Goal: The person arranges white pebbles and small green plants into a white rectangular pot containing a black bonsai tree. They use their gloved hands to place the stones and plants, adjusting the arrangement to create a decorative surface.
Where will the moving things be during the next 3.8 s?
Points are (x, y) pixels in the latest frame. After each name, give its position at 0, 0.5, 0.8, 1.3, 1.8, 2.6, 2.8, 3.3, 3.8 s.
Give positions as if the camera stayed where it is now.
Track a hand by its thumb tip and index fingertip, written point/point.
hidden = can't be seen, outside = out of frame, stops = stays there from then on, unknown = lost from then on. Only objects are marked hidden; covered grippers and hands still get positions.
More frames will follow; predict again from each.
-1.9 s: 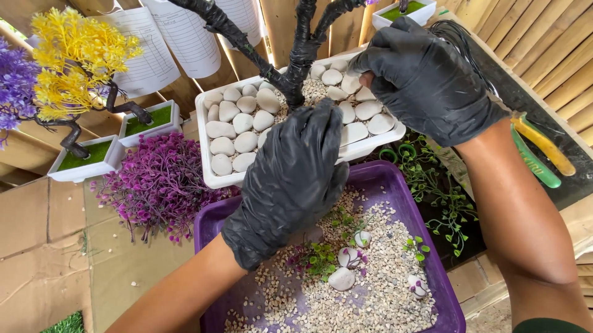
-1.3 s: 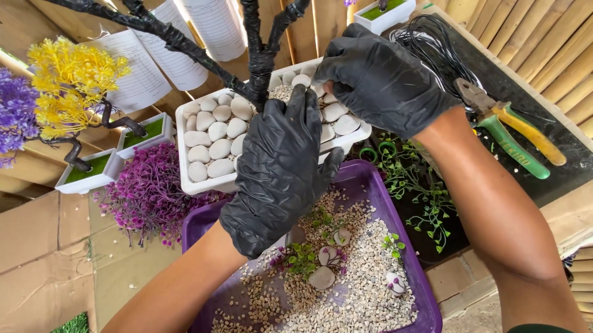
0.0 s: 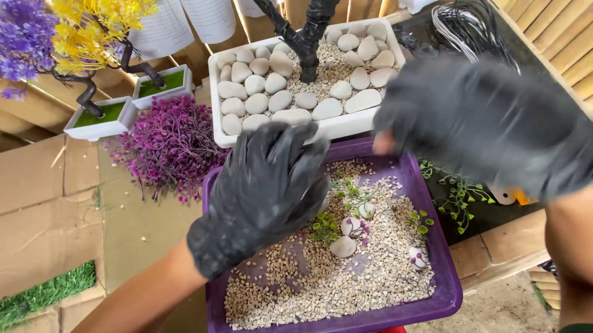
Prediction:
large white oval pebble: (343, 247) (339, 254) (339, 190) (338, 48) (327, 49) stops
left hand: (329, 171)/(324, 136) (312, 228)/(300, 229) (302, 200)/(289, 201) (273, 109)/(250, 65) (273, 112)/(253, 76) (272, 110)/(257, 57) (280, 114)/(261, 57) (299, 111)/(282, 57) (299, 113)/(282, 58)
right hand: (420, 93)/(409, 119) (368, 254)/(344, 228) (354, 251)/(341, 252) (338, 38)/(338, 21) (333, 33)/(342, 15) (324, 40)/(340, 31) (359, 34)/(340, 13) (398, 187)/(366, 182) (352, 218)/(343, 225)

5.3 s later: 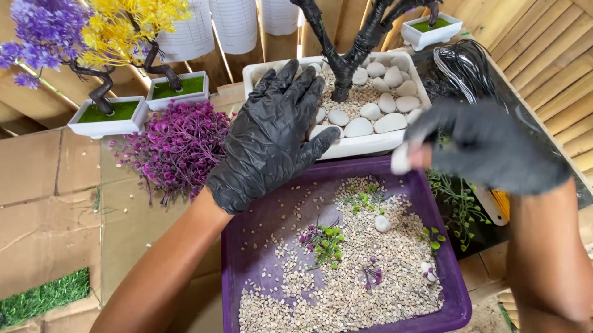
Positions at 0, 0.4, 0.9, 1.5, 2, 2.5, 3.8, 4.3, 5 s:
round white pebble: (400, 159) (366, 95) (364, 95) (366, 97) (371, 94) stops
small white pebble: (382, 223) (382, 223) (382, 223) (382, 223) (381, 223) (389, 131) (377, 113) stops
left hand: (338, 132)/(324, 80) (337, 133)/(324, 81) (337, 131)/(322, 83) (338, 132)/(325, 81) (336, 132)/(328, 81) (338, 130)/(327, 81) (364, 149)/(382, 113) (361, 145)/(379, 106) (357, 143)/(371, 111)
right hand: (408, 158)/(403, 159) (372, 83)/(373, 83) (365, 95)/(357, 88) (371, 91)/(371, 87) (400, 214)/(387, 208) (390, 145)/(391, 136) (497, 268)/(467, 240) (442, 276)/(429, 253) (430, 264)/(400, 249)

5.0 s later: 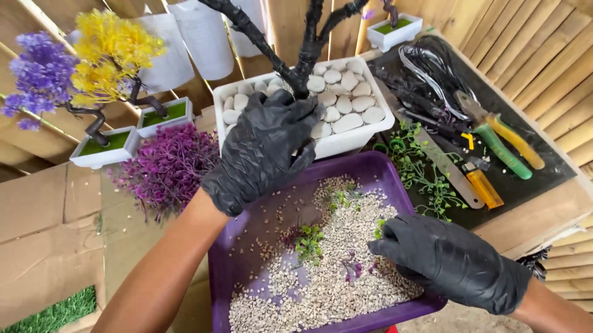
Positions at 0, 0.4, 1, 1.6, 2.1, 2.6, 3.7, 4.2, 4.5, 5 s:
white oval pebble: hidden (388, 246) (359, 233) (287, 89) (297, 99) (306, 108) (311, 107) stops
left hand: (313, 140)/(320, 109) (317, 142)/(324, 101) (308, 148)/(312, 109) (284, 153)/(275, 105) (288, 147)/(281, 100) (296, 140)/(295, 104) (292, 130)/(295, 101) (297, 130)/(304, 109) (296, 124)/(295, 103) (309, 135)/(296, 117)
right hand: (405, 247)/(371, 235) (391, 257)/(375, 240) (364, 234)/(354, 233) (286, 99)/(291, 89) (290, 96)/(300, 92) (304, 103)/(313, 100) unknown

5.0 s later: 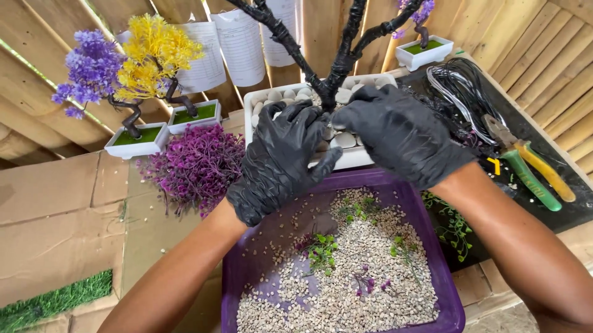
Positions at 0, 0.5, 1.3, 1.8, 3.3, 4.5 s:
small green leafy sprig: (402, 248) (402, 248) (402, 248) hidden (356, 205) (358, 211)
green sprig with purple buds: (319, 251) (319, 251) (319, 251) (328, 266) (285, 251) (292, 256)
left hand: (337, 147)/(325, 129) (346, 177)/(335, 123) (340, 187)/(328, 116) (303, 257)/(303, 260) (279, 237)/(291, 208) (290, 248)/(288, 234)
right hand: (365, 120)/(331, 123) (387, 127)/(360, 105) (377, 148)/(351, 124) (406, 248)/(395, 240) (345, 212)/(345, 198) (506, 277)/(468, 253)

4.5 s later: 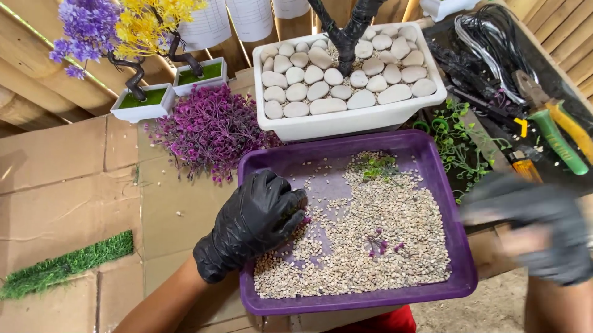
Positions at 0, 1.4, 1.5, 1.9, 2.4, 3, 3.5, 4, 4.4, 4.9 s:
green sprig with purple buds: (304, 218) hidden hidden hidden hidden hidden hidden hidden hidden (285, 217)
handful of beige gravel: hidden hidden hidden hidden hidden (391, 231) (396, 178) (342, 72) (330, 80) (333, 82)
left hand: (302, 210)/(300, 197) (347, 217)/(363, 184) (338, 220)/(350, 186) (335, 220)/(345, 185) (327, 200)/(327, 154) (326, 201)/(320, 151) (326, 199)/(323, 153) (326, 197)/(323, 156) (322, 191)/(320, 168) (328, 64)/(312, 64)
right hand: (524, 239)/(484, 216) (423, 264)/(407, 247) (412, 266)/(400, 237) (403, 254)/(388, 212) (392, 273)/(390, 249) (389, 225)/(389, 223) (385, 147)/(375, 168) (338, 63)/(350, 71) (324, 63)/(346, 66) (338, 73)/(336, 68)

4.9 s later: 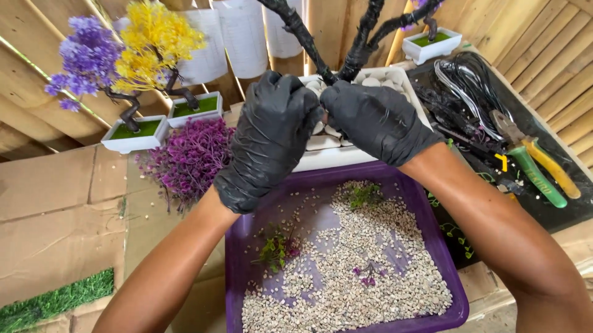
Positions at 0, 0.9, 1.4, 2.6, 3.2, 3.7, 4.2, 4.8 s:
handful of beige gravel: (324, 118) (329, 121) (354, 126) (378, 125) (357, 121) (357, 121) (372, 122) (366, 120)
left hand: (319, 103)/(305, 102) (302, 250)/(291, 244) (300, 246)/(285, 247) (360, 115)/(360, 97) (313, 107)/(319, 94) (185, 56)/(195, 57) (367, 180)/(371, 119) (350, 173)/(352, 119)
right hand: (328, 109)/(326, 105) (315, 103)/(344, 98) (367, 65)/(363, 56) (371, 100)/(364, 96) (382, 94)/(380, 84) (376, 106)/(372, 94) (366, 141)/(365, 91) (362, 128)/(359, 83)

